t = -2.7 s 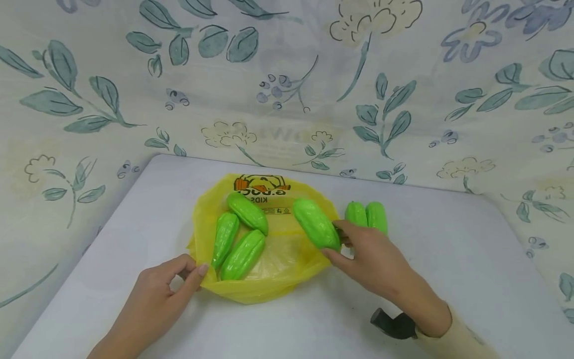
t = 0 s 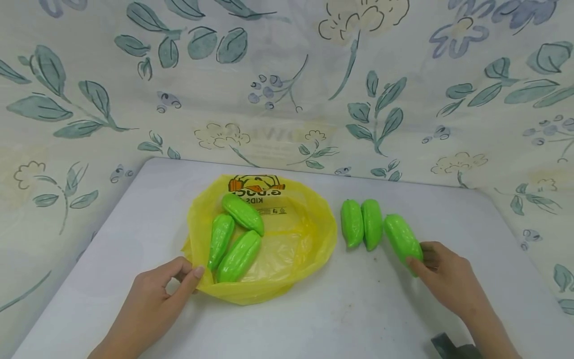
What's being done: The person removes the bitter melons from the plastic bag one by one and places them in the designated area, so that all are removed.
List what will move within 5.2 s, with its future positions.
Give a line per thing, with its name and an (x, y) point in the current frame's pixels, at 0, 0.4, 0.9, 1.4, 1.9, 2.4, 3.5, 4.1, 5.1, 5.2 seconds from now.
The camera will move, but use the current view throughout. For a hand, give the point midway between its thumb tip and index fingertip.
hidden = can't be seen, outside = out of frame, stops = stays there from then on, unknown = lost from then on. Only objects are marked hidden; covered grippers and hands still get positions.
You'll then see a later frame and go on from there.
green bitter melon: (403, 239) (407, 240) (403, 233) (398, 229) (393, 226) (392, 226) stops
right hand: (394, 251) (399, 248) (396, 241) (390, 237) (386, 232) (389, 230) (387, 228) (387, 229) (357, 221) (348, 221)

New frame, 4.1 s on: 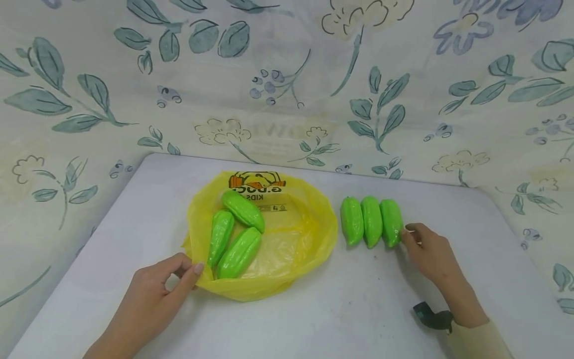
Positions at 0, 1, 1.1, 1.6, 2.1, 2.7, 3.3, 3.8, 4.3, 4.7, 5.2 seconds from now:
green bitter melon: (239, 252) (239, 252) (239, 252) (239, 252) (239, 252) (244, 254) (261, 244) (260, 252) (262, 256) stops
right hand: (388, 227) (358, 219) (349, 218) (277, 234) (229, 260) (226, 265) (244, 262) (261, 254) stops

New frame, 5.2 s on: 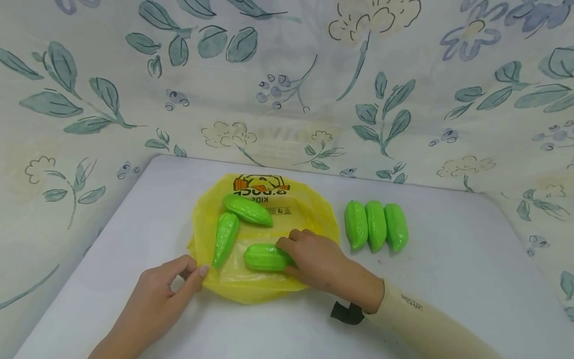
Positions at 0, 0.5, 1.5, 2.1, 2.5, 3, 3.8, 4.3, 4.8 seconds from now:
green bitter melon: (269, 257) (272, 255) (299, 237) (333, 232) (361, 225) (384, 223) (372, 255) (355, 275) (350, 279)
right hand: (268, 258) (269, 256) (296, 246) (325, 242) (351, 235) (371, 231) (357, 261) (341, 280) (337, 281)

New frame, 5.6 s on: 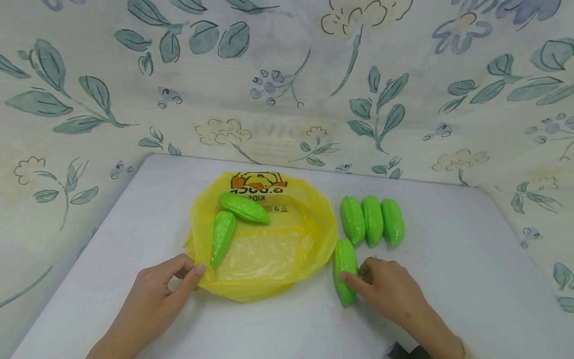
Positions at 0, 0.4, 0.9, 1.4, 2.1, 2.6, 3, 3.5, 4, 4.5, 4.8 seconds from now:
green bitter melon: (245, 208) (245, 208) (245, 208) (245, 208) (241, 207) (244, 209) (247, 215) (249, 214) (250, 216) (255, 216) (267, 212)
right hand: (334, 275) (338, 249) (293, 231) (248, 223) (240, 218) (249, 221) (252, 225) (251, 224) (250, 225) (258, 228) (269, 227)

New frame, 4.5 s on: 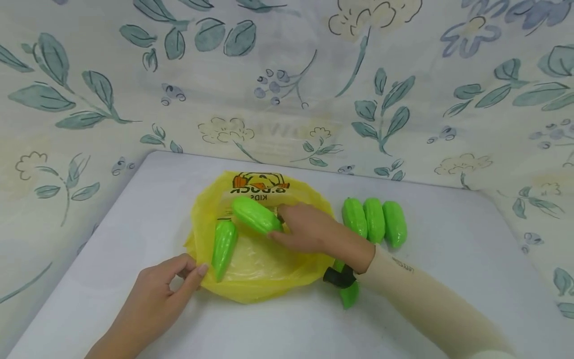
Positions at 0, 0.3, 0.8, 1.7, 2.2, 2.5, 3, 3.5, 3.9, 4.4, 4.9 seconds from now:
green bitter melon: (257, 215) (270, 212) (303, 213) (392, 245) (389, 272) (388, 276) (378, 274) (375, 271) (375, 269) (376, 270) (368, 261)
right hand: (260, 228) (272, 227) (303, 234) (377, 266) (375, 289) (372, 292) (366, 295) (362, 293) (360, 291) (363, 286) (369, 270)

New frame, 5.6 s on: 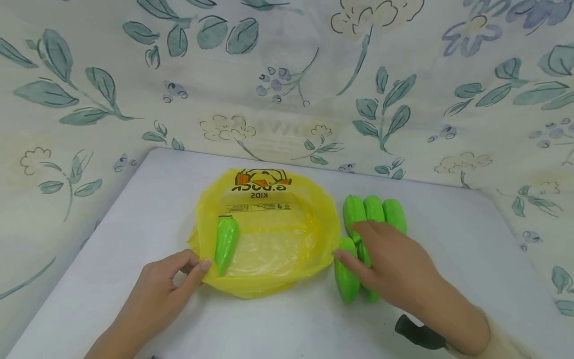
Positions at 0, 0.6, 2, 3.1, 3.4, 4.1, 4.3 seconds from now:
green bitter melon: (226, 243) (226, 243) (224, 246) (249, 246) (253, 247) (260, 251) (260, 251)
right hand: (327, 240) (255, 228) (215, 234) (228, 239) (231, 241) (237, 245) (237, 244)

